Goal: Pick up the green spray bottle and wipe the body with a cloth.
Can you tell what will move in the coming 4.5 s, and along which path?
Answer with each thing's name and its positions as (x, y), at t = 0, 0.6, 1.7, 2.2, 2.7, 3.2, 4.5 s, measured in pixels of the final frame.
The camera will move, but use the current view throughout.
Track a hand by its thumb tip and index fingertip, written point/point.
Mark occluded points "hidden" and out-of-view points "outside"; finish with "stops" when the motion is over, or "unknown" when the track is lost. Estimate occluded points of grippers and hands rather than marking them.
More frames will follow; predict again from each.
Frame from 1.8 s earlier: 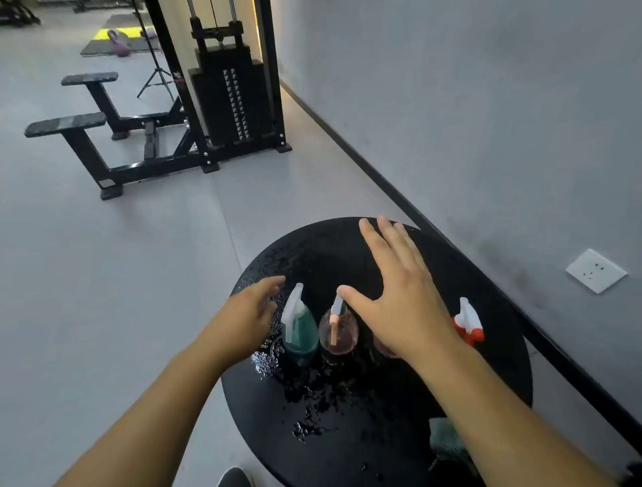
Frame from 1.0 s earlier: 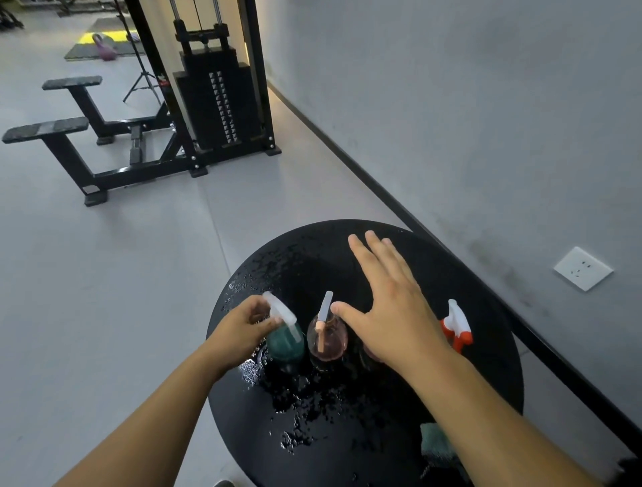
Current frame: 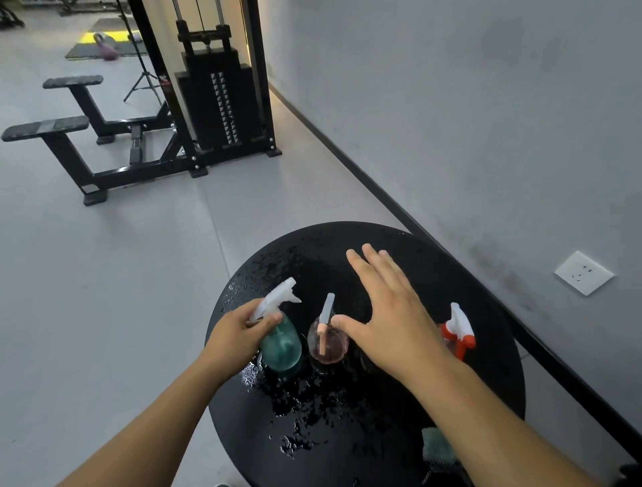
green spray bottle with white trigger: (279, 333) (279, 325) (387, 387) (382, 387) (336, 381) (297, 331) (297, 291)
small green cloth: (439, 448) (439, 448) (434, 448) (432, 451) (403, 393) (310, 316) (322, 265)
left hand: (280, 313)/(282, 311) (269, 294)/(271, 282) (374, 340)/(372, 341) (367, 336)/(368, 335) (317, 326)/(321, 326) (259, 284)/(273, 299) (248, 251)/(274, 260)
right hand: (332, 315)/(350, 244) (364, 364)/(381, 293) (442, 456)/(431, 428) (450, 452)/(435, 438) (418, 398)/(406, 391) (333, 334)/(326, 320) (331, 301)/(322, 268)

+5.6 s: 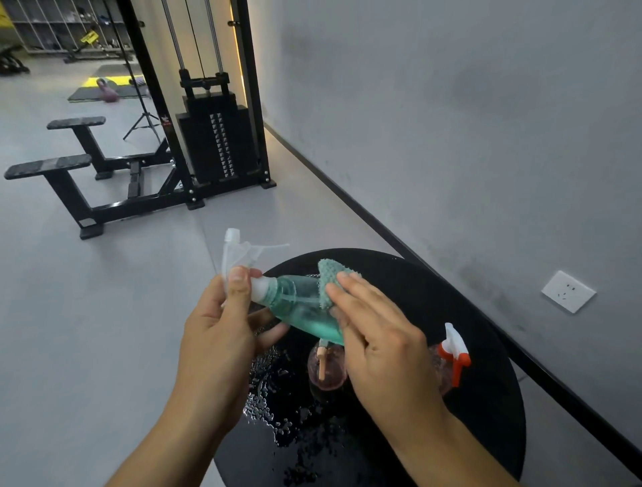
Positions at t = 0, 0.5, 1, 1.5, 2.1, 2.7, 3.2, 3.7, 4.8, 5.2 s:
green spray bottle with white trigger: (297, 300) (298, 307) (296, 307) (290, 299) (300, 303) (298, 302) (307, 299) (307, 312) (299, 301) (292, 308)
small green cloth: (333, 278) (319, 283) (316, 283) (322, 279) (326, 278) (334, 277) (350, 273) (316, 284) (337, 279) (340, 289)
left hand: (240, 269)/(267, 278) (245, 272)/(272, 282) (245, 273)/(271, 283) (234, 269)/(260, 278) (244, 269)/(269, 279) (239, 268)/(262, 279) (240, 268)/(265, 276) (258, 277)/(282, 286) (258, 271)/(263, 274) (257, 280)/(260, 278)
right hand: (342, 317)/(333, 280) (330, 324)/(319, 288) (329, 322)/(316, 288) (329, 316)/(323, 284) (332, 309)/(328, 278) (344, 303)/(337, 275) (357, 299)/(351, 272) (326, 314)/(318, 287) (343, 308)/(342, 281) (341, 308)/(339, 282)

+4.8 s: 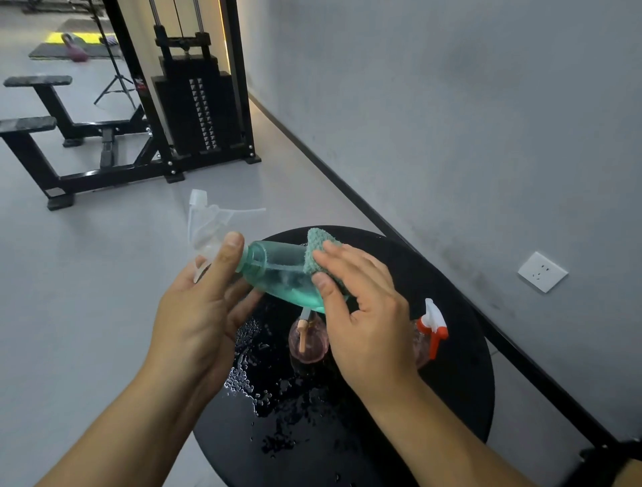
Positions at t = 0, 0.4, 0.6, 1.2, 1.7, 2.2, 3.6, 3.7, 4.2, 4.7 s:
green spray bottle with white trigger: (278, 269) (271, 277) (267, 279) (278, 288) (273, 288) (276, 281) (280, 283) (280, 278) stops
small green cloth: (319, 248) (321, 258) (316, 261) (306, 264) (288, 269) (313, 259) (305, 259) (315, 252) (312, 253) (304, 256)
left hand: (234, 236)/(240, 241) (233, 246)/(238, 246) (231, 240)/(239, 246) (247, 266)/(262, 265) (253, 261)/(269, 263) (239, 258)/(255, 258) (252, 263)/(265, 260) (246, 254)/(254, 253) (255, 251)/(261, 251) (250, 253)/(263, 251)
right hand: (324, 277)/(323, 250) (321, 278)/(320, 251) (318, 284)/(317, 257) (315, 290)/(304, 265) (300, 304)/(286, 277) (321, 290)/(312, 262) (316, 288)/(304, 261) (327, 279)/(317, 253) (322, 289)/(311, 257) (318, 289)/(306, 262)

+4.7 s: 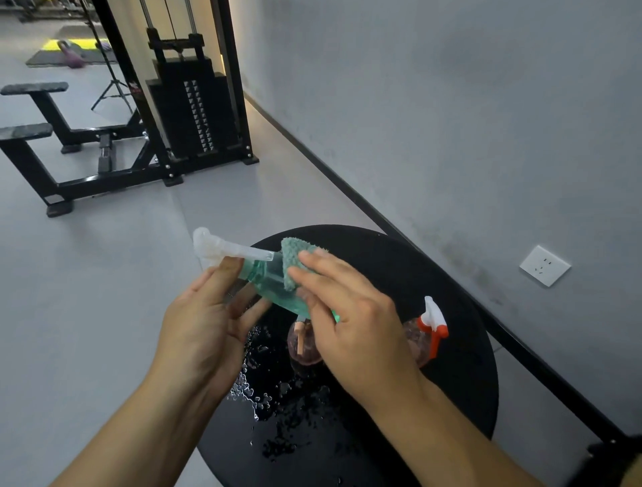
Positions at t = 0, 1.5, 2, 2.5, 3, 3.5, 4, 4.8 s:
green spray bottle with white trigger: (275, 281) (276, 279) (289, 276) (279, 275) (278, 281) (282, 286) (287, 298) (275, 283)
small green cloth: (296, 258) (323, 254) (334, 253) (330, 255) (326, 257) (306, 264) (290, 272) (314, 259)
left hand: (239, 256)/(254, 254) (239, 255)/(245, 254) (238, 274)/(253, 266) (229, 262)/(237, 263) (226, 270)/(233, 277) (234, 271)/(243, 278) (250, 275)/(262, 280) (223, 259)/(225, 255)
right hand: (310, 291)/(297, 264) (329, 279)/(323, 254) (338, 276)/(334, 251) (331, 281)/(329, 255) (329, 285)/(325, 262) (316, 294)/(306, 269) (305, 307)/(290, 280) (324, 288)/(315, 264)

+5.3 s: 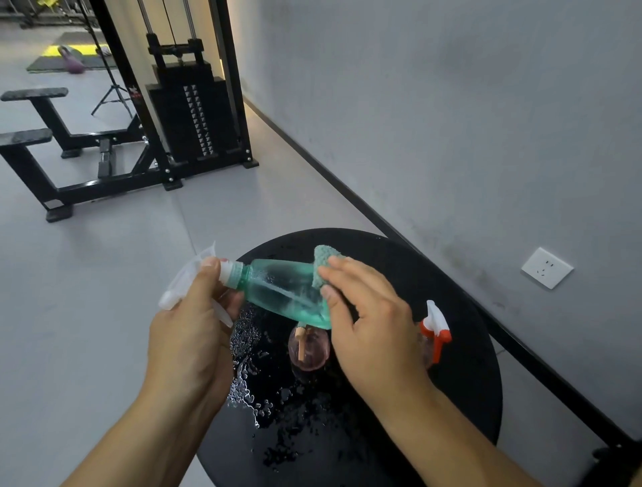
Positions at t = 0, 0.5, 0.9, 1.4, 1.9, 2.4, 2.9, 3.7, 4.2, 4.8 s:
small green cloth: (325, 262) (300, 273) (299, 273) (321, 260) (330, 259) (331, 268) (302, 268) (308, 268) (299, 269) (318, 262)
left hand: (212, 260)/(216, 255) (218, 265)/(222, 260) (211, 268)/(218, 266) (205, 261)/(213, 255) (222, 254)/(228, 251) (236, 255)/(233, 258) (242, 265)/(237, 266) (240, 265)/(232, 264) (242, 268)/(234, 268) (229, 259)/(223, 265)
right hand: (331, 291)/(322, 264) (310, 309)/(298, 282) (311, 308)/(298, 281) (329, 291)/(320, 266) (334, 287)/(330, 261) (334, 286)/(330, 262) (313, 297)/(304, 272) (317, 299)/(308, 273) (311, 301)/(302, 275) (330, 288)/(320, 266)

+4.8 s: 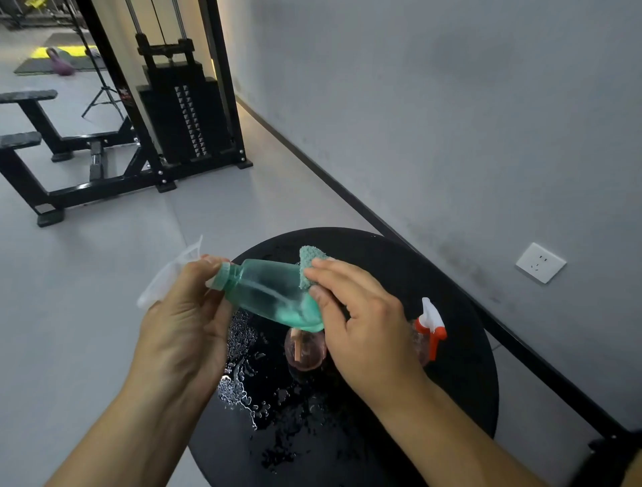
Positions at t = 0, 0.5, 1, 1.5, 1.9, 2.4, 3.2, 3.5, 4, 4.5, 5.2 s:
green spray bottle with white trigger: (261, 287) (264, 296) (259, 289) (266, 293) (263, 298) (276, 290) (285, 295) (284, 296) (282, 294) (275, 290) (262, 288)
small green cloth: (311, 262) (298, 268) (310, 262) (312, 266) (314, 269) (324, 263) (313, 265) (313, 265) (308, 267) (323, 261) (309, 265)
left hand: (221, 261)/(214, 267) (231, 267)/(223, 269) (220, 261)/(212, 265) (232, 251)/(229, 262) (219, 260)/(218, 264) (232, 257)/(243, 268) (252, 266)/(254, 264) (249, 268)/(257, 273) (246, 268)/(250, 269) (227, 266)/(243, 263) (211, 260)/(225, 258)
right hand: (323, 288)/(313, 266) (311, 297)/(301, 272) (320, 288)/(310, 266) (320, 294)/(314, 267) (320, 290)/(314, 265) (332, 286)/(324, 262) (323, 291)/(311, 269) (324, 288)/(314, 267) (320, 294)/(309, 273) (333, 284)/(323, 261) (317, 296)/(308, 270)

